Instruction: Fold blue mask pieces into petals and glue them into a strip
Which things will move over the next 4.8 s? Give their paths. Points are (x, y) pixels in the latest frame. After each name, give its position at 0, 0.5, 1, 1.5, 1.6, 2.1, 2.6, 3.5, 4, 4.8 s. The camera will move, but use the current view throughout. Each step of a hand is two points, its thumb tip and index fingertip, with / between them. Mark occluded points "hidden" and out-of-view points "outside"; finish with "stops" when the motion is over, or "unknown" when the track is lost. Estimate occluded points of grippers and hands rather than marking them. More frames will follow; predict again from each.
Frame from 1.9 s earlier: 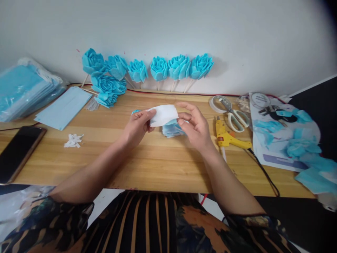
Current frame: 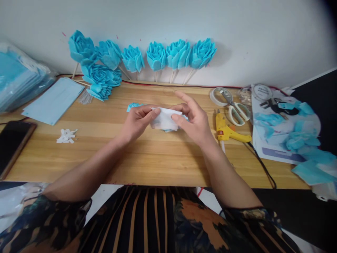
white and blue mask piece: (165, 118) (176, 106) (174, 107) (173, 109) (173, 109) (172, 110) (173, 110) (169, 111) (171, 122) (172, 117)
left hand: (163, 109)/(160, 118) (166, 113)/(165, 120) (164, 112)/(159, 117) (163, 111)/(157, 115) (162, 110)/(159, 116) (159, 105)/(157, 116) (164, 112)/(159, 114) (161, 111)/(154, 105) (167, 119)/(160, 104) (157, 105)/(165, 106)
right hand: (173, 115)/(173, 94) (184, 103)/(187, 85) (182, 105)/(184, 88) (179, 106)/(182, 90) (179, 107)/(180, 91) (177, 108)/(180, 91) (178, 108)/(180, 92) (174, 112)/(175, 93) (174, 113)/(172, 95) (176, 110)/(179, 91)

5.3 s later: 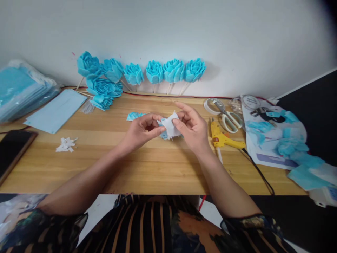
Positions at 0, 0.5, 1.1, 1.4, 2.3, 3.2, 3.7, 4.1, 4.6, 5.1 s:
left hand: (169, 132)/(163, 123) (166, 123)/(160, 126) (169, 129)/(162, 130) (164, 125)/(159, 128) (158, 118)/(155, 128) (167, 127)/(162, 128) (162, 124)/(161, 132) (163, 124)/(163, 127) (169, 129)/(162, 129) (165, 127)/(160, 129)

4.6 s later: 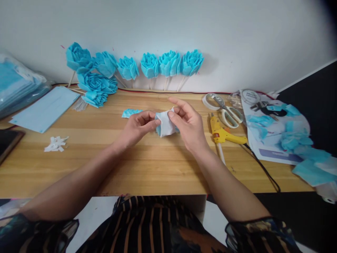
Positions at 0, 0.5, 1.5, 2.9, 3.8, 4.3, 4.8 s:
left hand: (165, 123)/(159, 124) (161, 122)/(156, 124) (160, 116)/(152, 118) (159, 117)/(156, 117) (160, 117)/(155, 113) (160, 119)/(152, 101) (160, 120)/(152, 101)
right hand: (168, 112)/(168, 100) (165, 114)/(166, 100) (170, 112)/(171, 97) (169, 114)/(168, 98) (169, 114)/(168, 99) (167, 110)/(172, 92) (175, 106)/(176, 90)

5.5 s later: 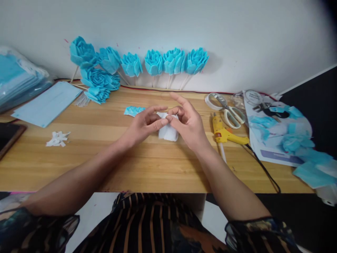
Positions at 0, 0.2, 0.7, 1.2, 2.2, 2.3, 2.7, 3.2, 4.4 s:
white and blue mask piece: (168, 127) (169, 128) (164, 114) (165, 117) (164, 119) (165, 118) (163, 120) (172, 111) (174, 115)
left hand: (170, 123)/(168, 114) (172, 129)/(161, 133) (163, 112)/(157, 119) (155, 103)/(159, 118) (160, 107)/(156, 114) (152, 101)/(154, 111) (150, 100)/(154, 113) (164, 111)/(161, 116) (164, 114)/(160, 117)
right hand: (166, 117)/(168, 94) (166, 117)/(168, 93) (173, 107)/(172, 92) (170, 112)/(175, 89) (167, 116)/(164, 110) (170, 114)/(167, 111) (171, 118)/(170, 121) (177, 107)/(179, 99) (178, 107)/(179, 96)

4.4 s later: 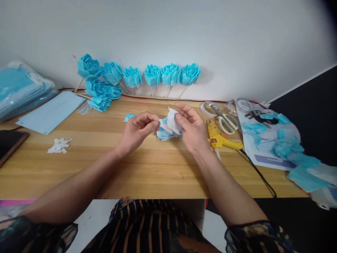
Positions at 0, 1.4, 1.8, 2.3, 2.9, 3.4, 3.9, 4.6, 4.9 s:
white and blue mask piece: (172, 122) (163, 118) (161, 125) (155, 121) (153, 123) (157, 124) (158, 122) (164, 117) (163, 115)
left hand: (162, 122)/(159, 124) (157, 114)/(154, 127) (158, 115)/(159, 119) (153, 112)/(150, 117) (157, 116)/(153, 119) (162, 126)/(159, 116) (165, 129)/(163, 108) (155, 113)/(148, 95) (165, 124)/(164, 127)
right hand: (175, 115)/(176, 105) (172, 115)/(173, 102) (165, 126)/(167, 101) (164, 128)/(162, 105) (164, 127)/(163, 119) (165, 123)/(166, 124) (166, 123)/(166, 112) (169, 120)/(174, 97) (169, 119)/(175, 98)

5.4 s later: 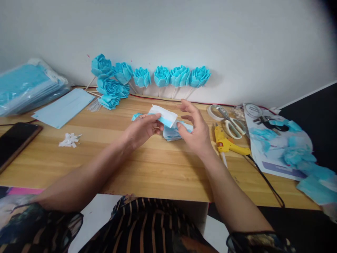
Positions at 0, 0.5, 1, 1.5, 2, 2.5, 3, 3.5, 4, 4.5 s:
white and blue mask piece: (163, 117) (162, 118) (166, 123) (169, 122) (164, 116) (164, 117) (166, 117) (167, 118) (170, 120) (166, 114)
left hand: (164, 114)/(162, 119) (167, 118)/(165, 123) (173, 126)/(168, 128) (171, 125)/(167, 125) (167, 119)/(164, 119) (168, 119)/(168, 121) (171, 121)/(167, 122) (168, 122)/(166, 108) (170, 125)/(169, 108) (169, 120)/(161, 128)
right hand: (179, 124)/(180, 100) (171, 126)/(167, 127) (173, 123)/(173, 111) (176, 122)/(175, 109) (175, 128)/(167, 118) (171, 125)/(169, 124) (173, 123)/(174, 121) (172, 126)/(172, 112) (172, 126)/(172, 110) (176, 121)/(174, 108)

